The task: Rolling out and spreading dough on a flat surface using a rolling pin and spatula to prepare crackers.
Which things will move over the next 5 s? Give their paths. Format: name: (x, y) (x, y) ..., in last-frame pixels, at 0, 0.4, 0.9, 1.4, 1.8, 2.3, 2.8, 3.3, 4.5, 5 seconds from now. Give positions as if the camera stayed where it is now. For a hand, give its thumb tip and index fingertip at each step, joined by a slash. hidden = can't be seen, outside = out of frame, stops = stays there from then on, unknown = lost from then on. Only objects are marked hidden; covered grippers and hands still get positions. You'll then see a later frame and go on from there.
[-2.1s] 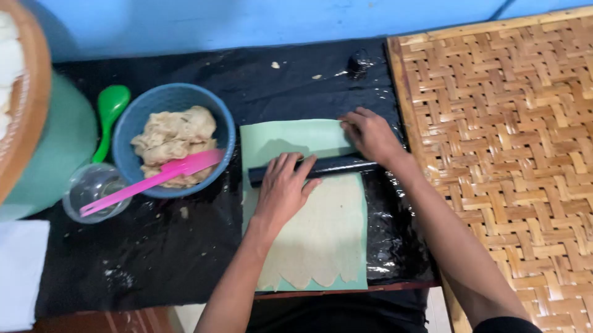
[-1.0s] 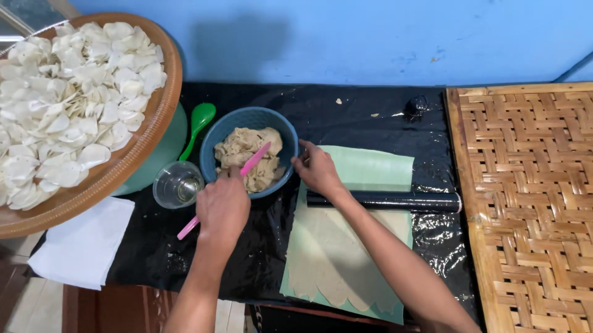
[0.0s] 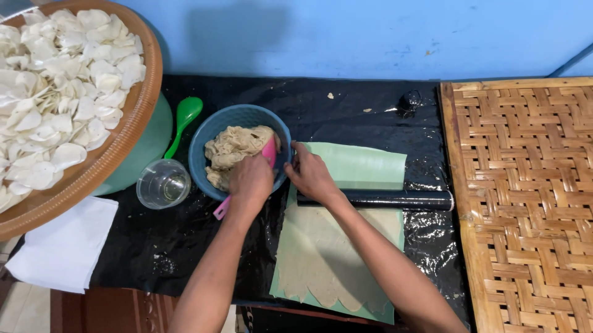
black rolling pin: (375, 199) (375, 199) (364, 192) (356, 166) (355, 166) (354, 168) (353, 180) (343, 224) (349, 213) (350, 211)
pink spatula: (248, 176) (239, 181) (311, 232) (313, 235) (311, 252) (236, 192) (232, 180) stops
green mat with flattened dough: (340, 229) (340, 229) (340, 229) (340, 229) (340, 229) (340, 229) (340, 229) (342, 224) (352, 227) (352, 227)
left hand: (265, 164)/(261, 169) (251, 164)/(249, 173) (315, 230)/(314, 228) (318, 244)/(327, 215) (314, 263)/(322, 227) (245, 184)/(242, 172) (335, 200)/(342, 172) (317, 241)/(320, 209) (337, 224)/(336, 198) (346, 224)/(334, 187)
right hand: (286, 164)/(291, 143) (286, 165)/(292, 144) (398, 206)/(402, 169) (390, 157)/(391, 138) (389, 160)/(391, 141) (380, 176)/(391, 148) (390, 201)/(405, 175) (395, 158)/(395, 148) (394, 202)/(399, 188) (392, 202)/(403, 174)

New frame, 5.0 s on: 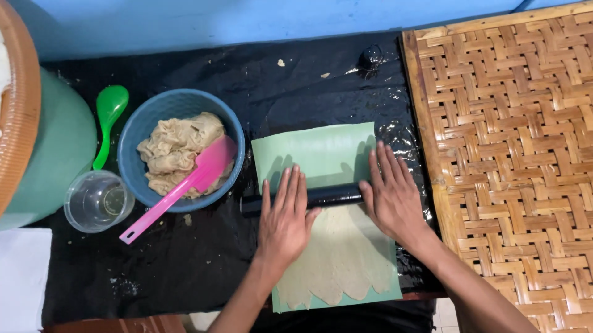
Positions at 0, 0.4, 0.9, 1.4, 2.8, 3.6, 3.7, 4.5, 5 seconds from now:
black rolling pin: (322, 197) (319, 171) (320, 201) (327, 218) (328, 195) (323, 210) (323, 201) stops
left hand: (319, 211)/(300, 174) (320, 164)/(302, 131) (317, 220)/(313, 192) (320, 240)/(315, 209) (322, 187)/(301, 157) (321, 224)/(298, 188) (323, 207)/(301, 172) (323, 210)/(302, 175) (322, 202)/(302, 171)
right hand: (364, 182)/(374, 149) (357, 132)/(372, 103) (359, 182)/(374, 151) (362, 222)/(383, 188) (358, 172)/(372, 140) (353, 208)/(374, 172) (354, 193)/(375, 159) (352, 200)/(366, 167) (353, 199)/(371, 165)

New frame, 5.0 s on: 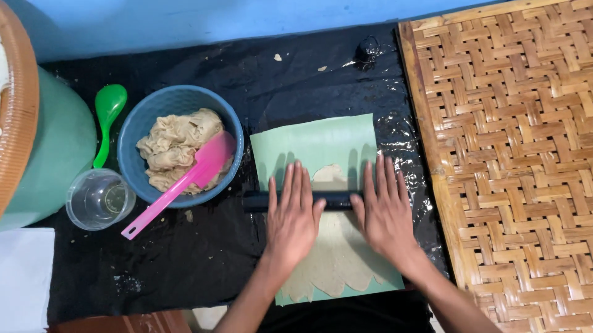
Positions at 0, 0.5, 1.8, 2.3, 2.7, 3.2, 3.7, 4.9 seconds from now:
black rolling pin: (325, 201) (326, 186) (328, 190) (326, 196) (325, 164) (327, 172) stops
pink spatula: (183, 184) (183, 184) (183, 184) (183, 184) (183, 184) (185, 184) (184, 190) (193, 172)
left hand: (323, 200)/(302, 169) (320, 179)/(300, 146) (325, 175)/(307, 142) (325, 182)/(306, 149) (320, 119)/(298, 87) (202, 174)/(166, 166) (182, 200)/(169, 187) (212, 156)/(203, 166)
right hand: (354, 197)/(371, 162) (354, 166)/(373, 134) (353, 162)/(368, 129) (352, 170)/(362, 139) (357, 104)/(367, 87) (361, 103)/(365, 95) (239, 136)/(240, 119) (241, 159)/(244, 126)

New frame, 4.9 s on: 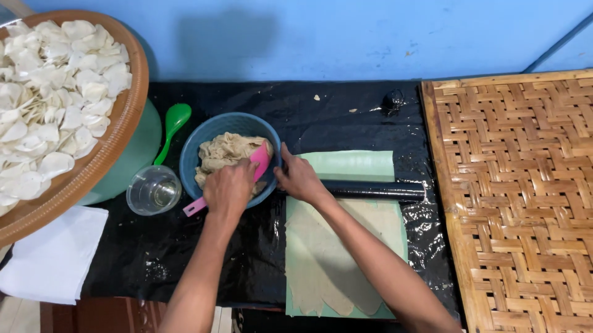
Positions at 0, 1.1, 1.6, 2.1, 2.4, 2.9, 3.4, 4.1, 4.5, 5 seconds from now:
black rolling pin: (352, 190) (349, 163) (348, 166) (349, 169) (347, 169) (347, 185) (357, 210) (356, 192) (355, 187) (353, 209)
pink spatula: (232, 179) (328, 222) (328, 222) (330, 229) (265, 194) (230, 183) stops
left hand: (254, 163)/(244, 171) (334, 228)/(345, 204) (335, 230)/(349, 204) (338, 236)/(356, 208) (274, 201)/(278, 168) (280, 182)/(273, 161) (351, 225)/(352, 196) (364, 172)/(352, 143) (361, 202)/(358, 177) (360, 223)/(348, 184)
right hand: (277, 170)/(283, 144) (372, 143)/(377, 120) (369, 147)/(372, 132) (374, 149)/(378, 144) (375, 153)/(383, 156) (370, 202)/(386, 181) (388, 227)/(399, 199) (393, 166)/(397, 144) (406, 160)/(405, 158) (390, 209)/(402, 180)

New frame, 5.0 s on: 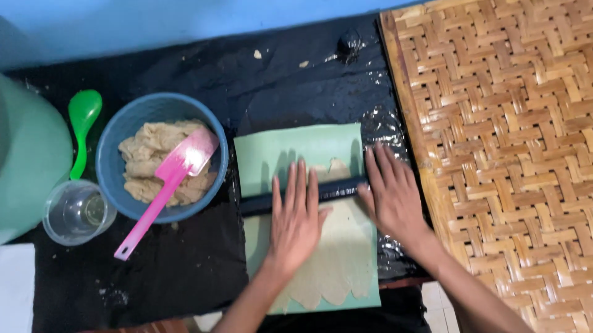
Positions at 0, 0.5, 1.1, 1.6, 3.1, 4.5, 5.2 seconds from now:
black rolling pin: (320, 193) (321, 188) (321, 196) (320, 199) (322, 164) (315, 144) (317, 150)
left hand: (330, 207)/(310, 168) (334, 178)/(310, 144) (335, 203)/(312, 167) (334, 201)/(313, 169) (329, 180)/(322, 146) (330, 160)/(320, 130) (346, 166)/(313, 115)
right hand: (360, 186)/(370, 151) (361, 173)/(372, 139) (359, 195)/(373, 159) (355, 201)/(374, 163) (359, 131)/(370, 139) (362, 77)/(368, 87) (356, 117)/(361, 93)

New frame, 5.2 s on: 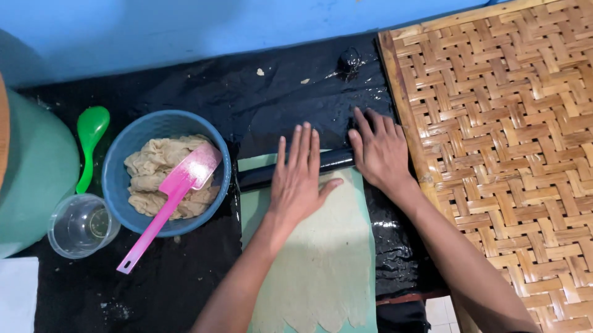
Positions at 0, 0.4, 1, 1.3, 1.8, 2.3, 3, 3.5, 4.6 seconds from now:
black rolling pin: (315, 164) (321, 183) (319, 177) (319, 187) (332, 209) (332, 245) (326, 201) (339, 210) (339, 210)
left hand: (343, 180)/(310, 131) (349, 222)/(325, 175) (329, 158)/(307, 127) (333, 187)/(310, 152) (333, 239)/(326, 204) (338, 259)/(329, 224) (285, 194)/(259, 170) (193, 217)/(176, 198) (202, 185)/(187, 187)
right hand: (352, 133)/(357, 110) (364, 183)/(376, 149) (352, 142)/(361, 119) (358, 166)/(365, 135) (372, 227)/(382, 194) (373, 259)/(375, 229) (364, 154)/(373, 132) (258, 178)/(261, 158) (235, 198)/(247, 157)

